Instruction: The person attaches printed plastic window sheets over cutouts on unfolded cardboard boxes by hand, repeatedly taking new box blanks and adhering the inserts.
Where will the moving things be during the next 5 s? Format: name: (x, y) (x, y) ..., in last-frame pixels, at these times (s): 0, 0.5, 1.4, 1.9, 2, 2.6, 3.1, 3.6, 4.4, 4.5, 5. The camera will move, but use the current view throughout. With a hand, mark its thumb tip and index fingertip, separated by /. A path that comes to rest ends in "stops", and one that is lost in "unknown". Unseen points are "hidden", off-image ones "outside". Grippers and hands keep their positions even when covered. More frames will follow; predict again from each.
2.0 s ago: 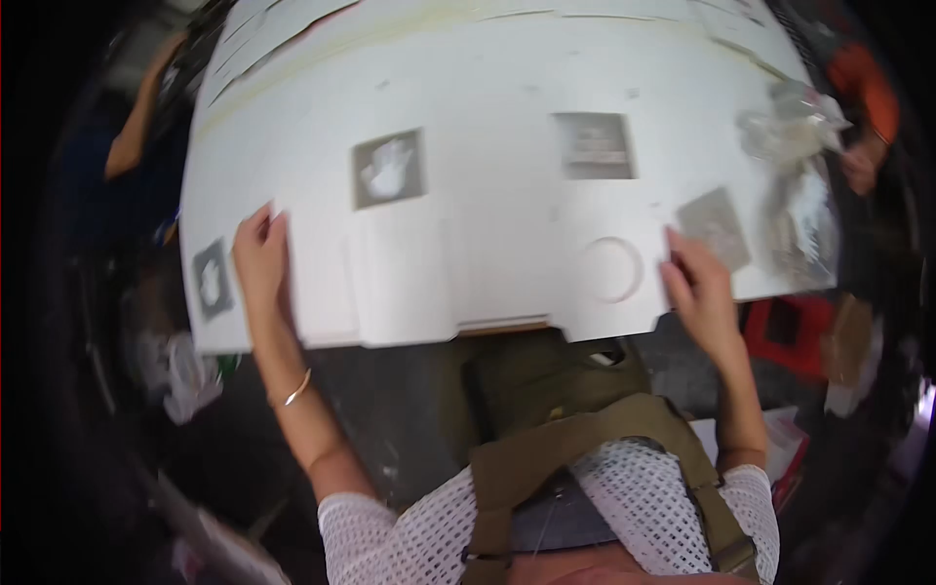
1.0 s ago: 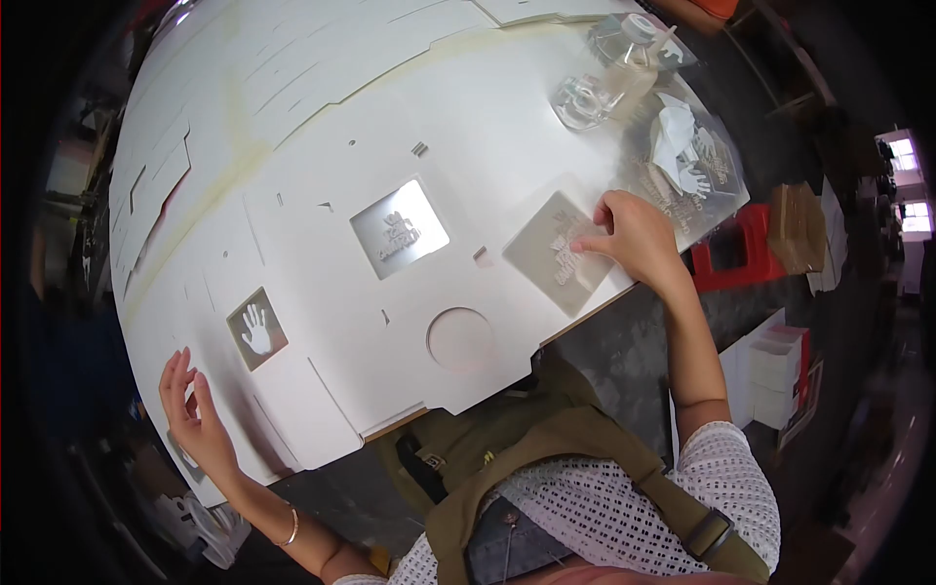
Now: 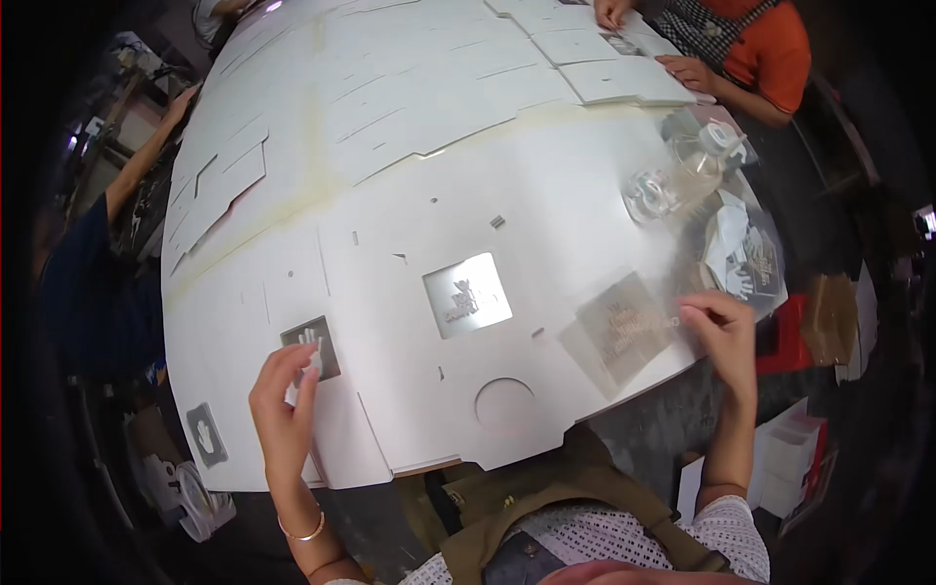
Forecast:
clear Christmas text window sheet: (643, 325) (495, 299) (473, 299) (465, 296) stops
clear handprint window sheet: (206, 434) (206, 434) (206, 434) (206, 434) (206, 434) (206, 434) (209, 433) (182, 433) (318, 351) (320, 351) (305, 355)
left hand: (310, 371)/(311, 350) (430, 401)/(446, 369) (420, 390)/(431, 358) (426, 398)/(434, 356) (427, 398)/(435, 356) (194, 447)/(188, 450) (199, 434)/(199, 436) (171, 434)/(172, 422) (266, 408)/(265, 398) (277, 414)/(275, 404) (299, 428)/(288, 406)
right hand: (692, 307)/(687, 298) (538, 272)/(533, 270) (504, 284)/(501, 274) (506, 285)/(503, 271) (506, 282)/(503, 260) (550, 242)/(542, 230) (510, 288)/(495, 282) (376, 356)/(361, 347) (325, 317)/(325, 318) stops

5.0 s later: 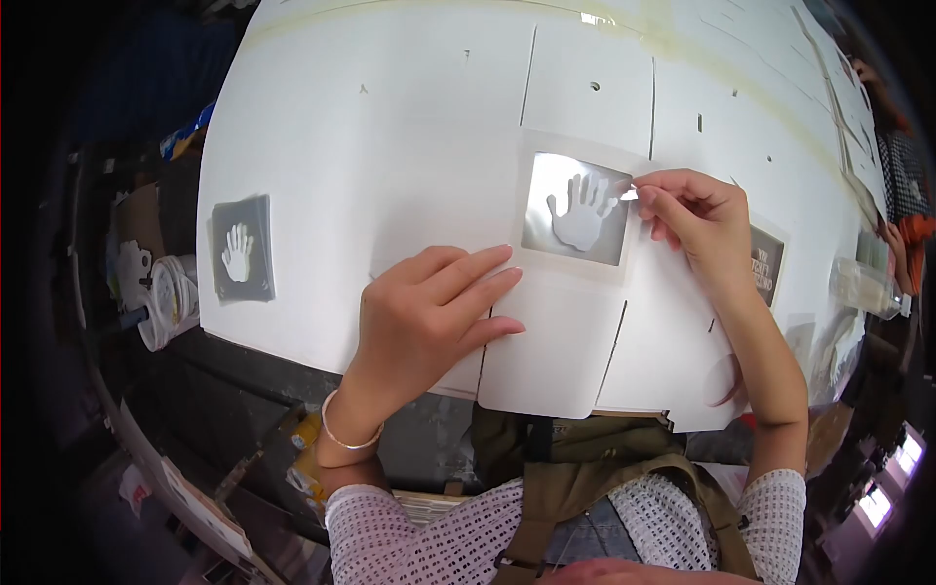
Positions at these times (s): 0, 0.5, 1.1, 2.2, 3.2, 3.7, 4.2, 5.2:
white die-cut cardboard box blank: hidden hidden outside (718, 5) (675, 256) (682, 247) stops
left hand: (509, 319)/(509, 277) (517, 323)/(510, 275) (409, 78)/(433, 64) unknown
right hand: (649, 191)/(639, 186) (645, 200)/(638, 187) (793, 278)/(793, 266) (865, 283)/(838, 260) (744, 410)/(770, 366) (807, 377)/(814, 364) (803, 359)/(815, 357) (811, 348)/(825, 334)

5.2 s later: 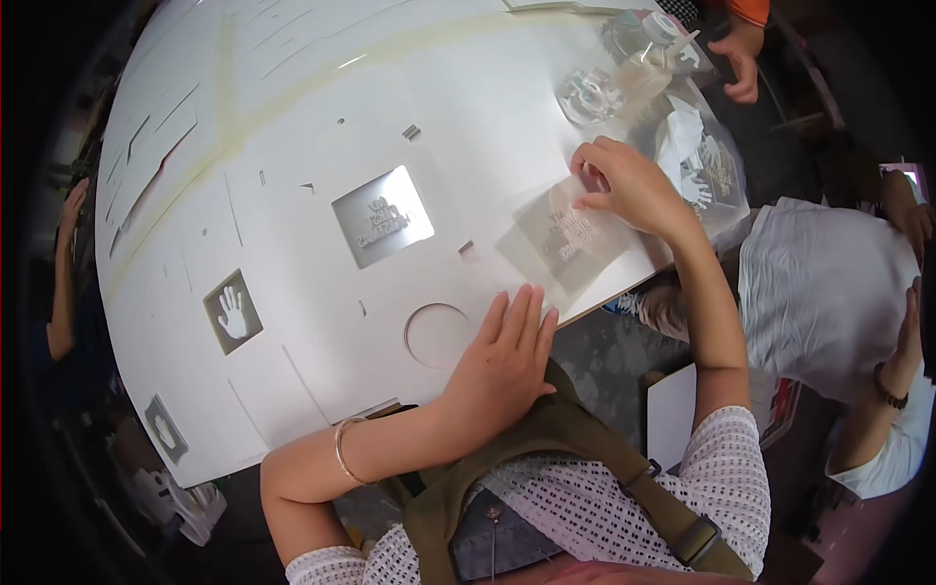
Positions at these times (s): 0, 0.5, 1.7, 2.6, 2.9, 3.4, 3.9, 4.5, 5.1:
clear Christmas text window sheet: (570, 234) (578, 241) (386, 220) (380, 218) stops
clear handprint window sheet: (165, 429) (165, 429) (165, 429) (165, 429) (165, 429) (173, 424) (170, 422) (150, 434) (233, 308)
left hand: (550, 388)/(550, 313) (549, 379)/(548, 306) (351, 369)/(341, 315) (361, 351)/(351, 293) (350, 355)/(341, 289) (169, 433)/(162, 442) (156, 429)/(160, 434) (133, 448)/(134, 433) (212, 398)/(204, 382)
right hand: (589, 204)/(591, 175) (605, 196)/(611, 193) (380, 158)/(381, 160) (391, 157)/(388, 159) (393, 154)/(388, 145) (418, 128)/(421, 130) (440, 181)/(439, 186) (238, 347)/(226, 340) (222, 270)/(225, 269)

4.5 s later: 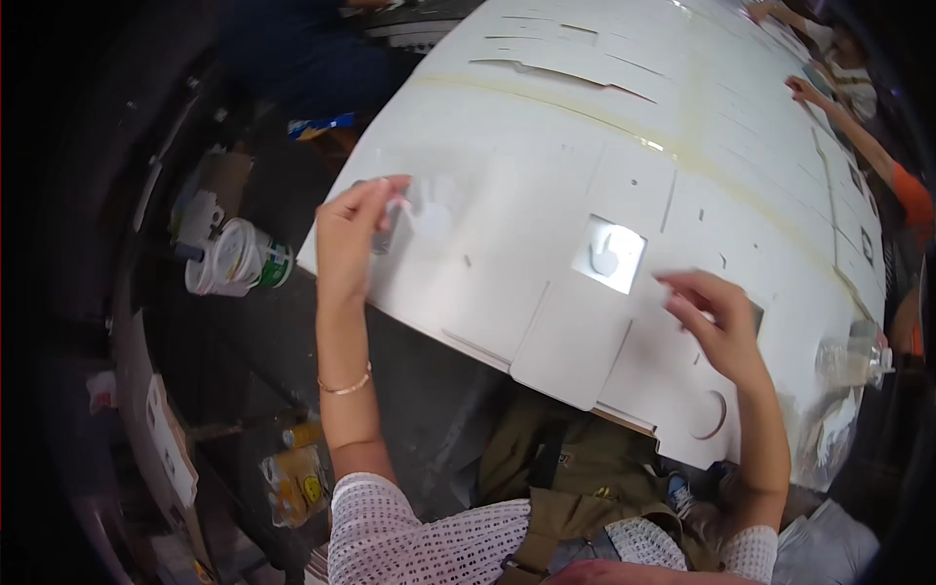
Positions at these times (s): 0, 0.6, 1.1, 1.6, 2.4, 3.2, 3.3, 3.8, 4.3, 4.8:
white die-cut cardboard box blank: (570, 47) (570, 47) (570, 47) (570, 47) (570, 47) (686, 71) (717, 146) (707, 310) (674, 302) (667, 299)
clear handprint window sheet: (430, 209) (616, 251) (611, 257) (609, 251) (608, 255) (608, 255) (608, 255) hidden hidden hidden
left hand: (387, 187)/(404, 182) (544, 278)/(552, 259) (546, 295)/(553, 270) (548, 301)/(559, 270) (522, 102)/(539, 108) (562, 6)/(583, 2) (570, 17)/(596, 15) (520, 161)/(532, 158) (499, 188)/(497, 181) (494, 203)/(489, 185)
right hand: (678, 303)/(667, 285) (660, 231)/(657, 232) (650, 233)/(648, 235) (649, 235)/(647, 236) (807, 306)/(810, 295) (831, 321)/(808, 305) (850, 330)/(819, 303) (783, 447)/(799, 408) (750, 424)/(762, 395) (743, 420)/(754, 394)

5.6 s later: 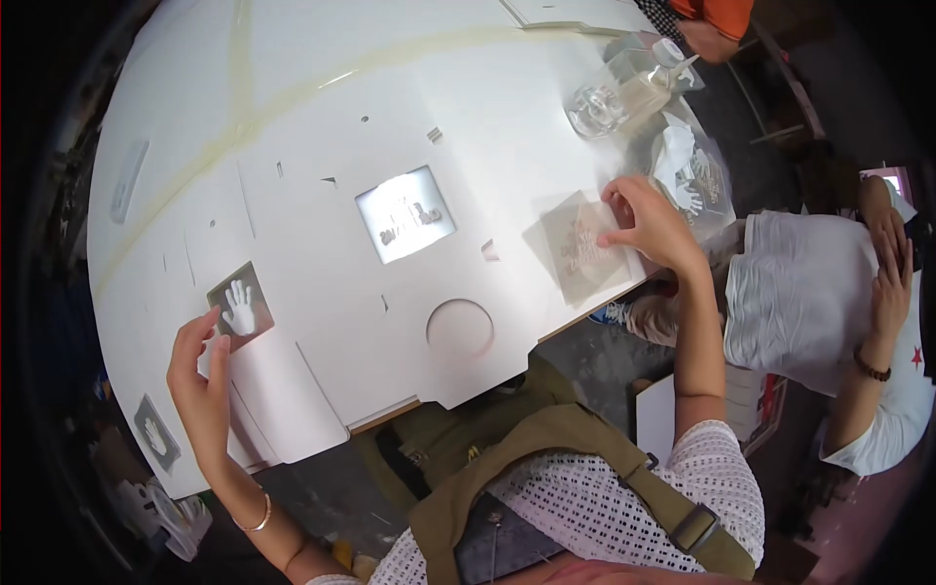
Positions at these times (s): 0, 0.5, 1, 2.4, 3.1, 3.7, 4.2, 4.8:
clear Christmas text window sheet: (585, 244) (585, 249) (587, 240) (415, 215) (402, 212) stops
left hand: (220, 341)/(215, 315) (219, 356)/(212, 335) (237, 352)/(236, 329) (379, 337)/(378, 293) (382, 328)/(380, 282) (193, 370)/(182, 345) (159, 435)/(148, 444) (149, 453)/(151, 453)
right hand: (610, 238)/(615, 198) (618, 226)/(627, 208) (623, 204)/(624, 200) (426, 158)/(422, 158) (425, 155)/(419, 154) (462, 111)/(465, 107) (456, 123)/(452, 123) (319, 254)/(308, 255)

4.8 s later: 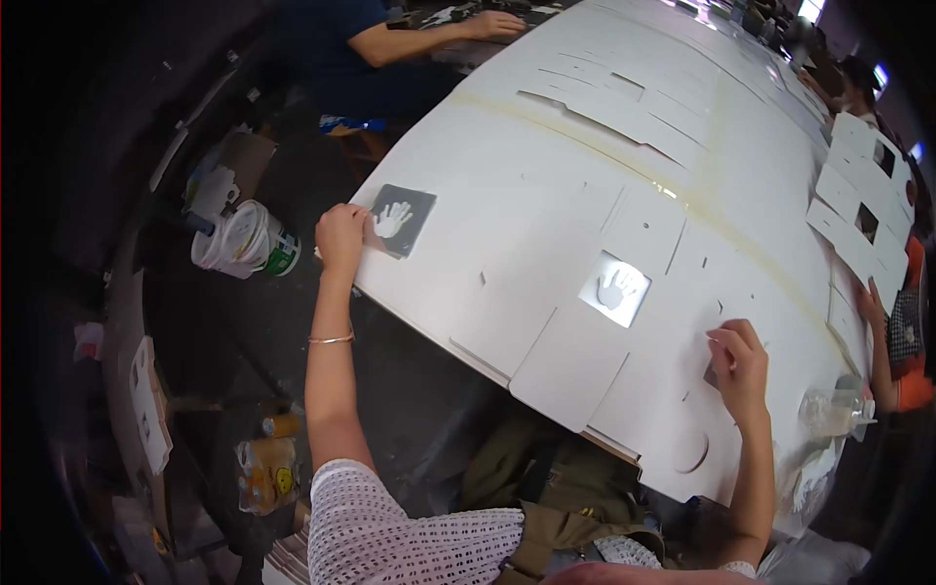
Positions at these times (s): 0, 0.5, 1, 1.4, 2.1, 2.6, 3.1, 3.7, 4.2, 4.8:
white die-cut cardboard box blank: (614, 99) (614, 99) (614, 99) (614, 99) (614, 99) (614, 99) (614, 99) (644, 99) (604, 58) (817, 201)
clear handprint window sheet: (395, 219) (392, 211) (609, 285) (620, 297) (614, 295) (611, 292) (602, 287) stops
left hand: (365, 211)/(363, 213) (360, 202)/(359, 200) (553, 258)/(553, 259) (558, 272)/(562, 259) (559, 325)/(569, 300) (564, 323)/(574, 300) (566, 319)/(579, 303) (581, 116)/(587, 121) (541, 25)/(537, 18) outside
right hand: (720, 343)/(717, 337) (669, 336)/(667, 326) (651, 270)/(638, 257) (661, 269)/(656, 264) (656, 267)/(650, 263) (662, 270)/(664, 250) (803, 403)/(803, 400) (803, 421)/(803, 416) (804, 415)/(806, 410) (831, 434)/(804, 404)

